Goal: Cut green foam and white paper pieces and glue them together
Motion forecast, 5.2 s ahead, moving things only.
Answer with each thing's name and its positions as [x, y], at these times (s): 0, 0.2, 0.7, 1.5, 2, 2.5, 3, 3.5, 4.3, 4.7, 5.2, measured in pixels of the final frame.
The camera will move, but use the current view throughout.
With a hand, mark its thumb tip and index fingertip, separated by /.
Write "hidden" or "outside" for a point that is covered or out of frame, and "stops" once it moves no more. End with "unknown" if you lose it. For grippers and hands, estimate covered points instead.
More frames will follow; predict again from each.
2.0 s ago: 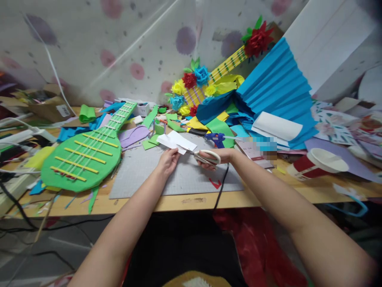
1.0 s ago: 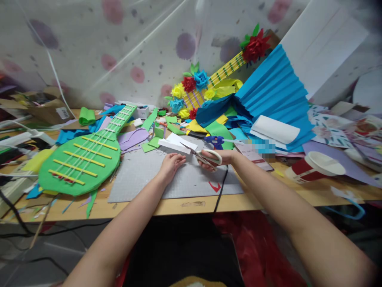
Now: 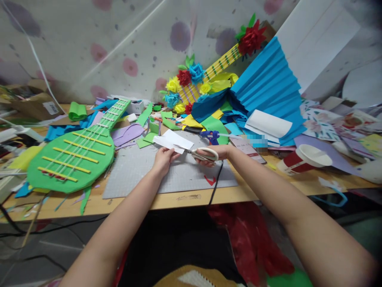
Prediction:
white-handled scissors: [201, 154] [201, 154] [201, 153] [201, 155] [193, 155] [191, 152] [191, 152] [191, 151] [188, 152] [183, 152] [182, 151]
left hand: [174, 148]/[172, 149] [174, 149]/[172, 149] [174, 148]/[172, 149] [169, 146]/[170, 148] [169, 148]/[169, 151] [169, 149]/[169, 152] [169, 148]/[169, 151] [166, 146]/[168, 150] [164, 145]/[162, 150] stops
right hand: [196, 151]/[199, 163] [196, 151]/[199, 162] [196, 151]/[200, 162] [197, 149]/[198, 165] [187, 146]/[192, 165] [185, 145]/[187, 162] [186, 148]/[188, 160] [188, 149]/[190, 159] [184, 146]/[187, 160] [178, 145]/[183, 158] [178, 146]/[183, 158]

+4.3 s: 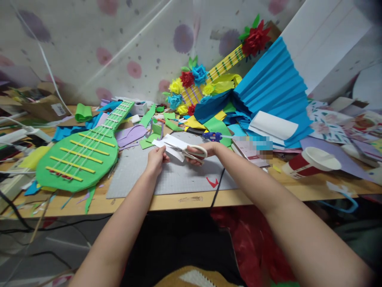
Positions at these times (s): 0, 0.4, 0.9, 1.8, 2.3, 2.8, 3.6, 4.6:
white-handled scissors: [190, 153] [186, 153] stops
right hand: [187, 148]/[189, 161] [181, 146]/[185, 160] [180, 148]/[185, 159] [180, 150]/[186, 158] [182, 148]/[187, 158] [177, 147]/[182, 159] [177, 150]/[183, 157] [178, 152]/[183, 159]

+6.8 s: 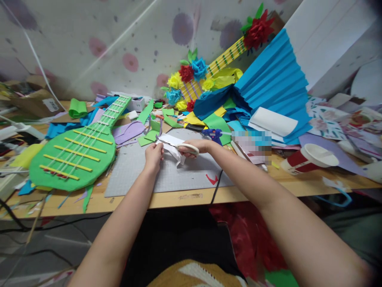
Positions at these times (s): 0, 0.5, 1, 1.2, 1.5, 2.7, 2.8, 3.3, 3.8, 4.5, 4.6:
white-handled scissors: [182, 148] [198, 144] [196, 140] [201, 144] stops
white paper sheet: [172, 141] [173, 147] [173, 147] [170, 146] [170, 145] [171, 147] stops
narrow white paper strip: [172, 151] [152, 148] [151, 150] [148, 153] [149, 154] stops
left hand: [163, 145]/[160, 148] [143, 141]/[144, 140] [148, 148]/[145, 142] [149, 145]/[150, 143] [149, 144]/[149, 143] [161, 157]/[163, 152] [161, 157]/[161, 153] [161, 155]/[161, 149] [160, 155]/[160, 146] stops
right hand: [177, 149]/[184, 154] [195, 148]/[201, 146] [198, 145]/[199, 140] [177, 160]/[177, 153] [179, 156]/[176, 154] [182, 155]/[181, 156] [182, 155]/[181, 154] [182, 156]/[181, 150] stops

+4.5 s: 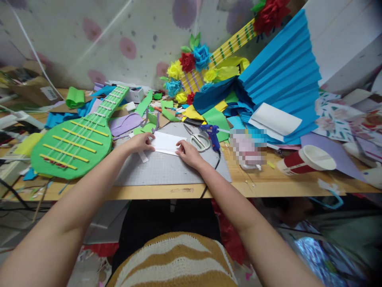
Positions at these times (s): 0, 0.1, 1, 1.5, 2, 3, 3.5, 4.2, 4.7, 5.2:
left hand: [155, 150]/[154, 140] [155, 151]/[154, 140] [153, 151]/[152, 141] [153, 151]/[151, 143] [154, 152]/[152, 142] [172, 165]/[173, 153] [175, 169]/[177, 154] [175, 171]/[174, 154] [176, 171]/[173, 152] [176, 171]/[176, 154]
right hand: [178, 152]/[177, 147] [178, 153]/[176, 147] [178, 153]/[176, 149] [177, 154]/[176, 149] [178, 153]/[176, 149] [177, 154]/[175, 150] [177, 152]/[175, 148] [179, 154]/[175, 147] [179, 156]/[176, 147] [186, 157]/[178, 150]

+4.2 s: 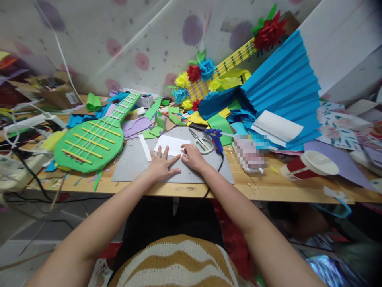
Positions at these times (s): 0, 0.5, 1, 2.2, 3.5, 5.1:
white-handled scissors: [201, 142] [201, 142] [201, 142] [201, 142] [199, 140] [190, 135]
left hand: [180, 170]/[179, 155] [181, 170]/[178, 153] [181, 170]/[182, 155] [182, 171]/[183, 156] [178, 152]/[180, 141] [175, 134]/[173, 132]
right hand: [184, 155]/[180, 149] [184, 157]/[181, 149] [191, 158]/[183, 151] [189, 161]/[184, 157] [202, 151]/[198, 147] [180, 144]/[186, 141]

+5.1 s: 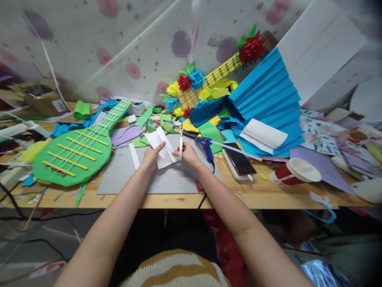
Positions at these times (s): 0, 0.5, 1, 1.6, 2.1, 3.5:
white-handled scissors: [181, 143] [188, 150] [192, 157] [190, 159] stops
white paper sheet: [161, 147] [155, 147] [153, 150] [153, 150] [156, 149] [158, 151]
left hand: [166, 143]/[164, 141] [159, 145]/[156, 143] [156, 143]/[154, 142] [155, 144]/[153, 142] [161, 146]/[158, 143] [165, 148]/[161, 144]
right hand: [171, 153]/[177, 149] [180, 155]/[185, 154] [191, 148]/[187, 162] [191, 147]/[187, 171] [190, 146]/[181, 171] [192, 146]/[189, 170]

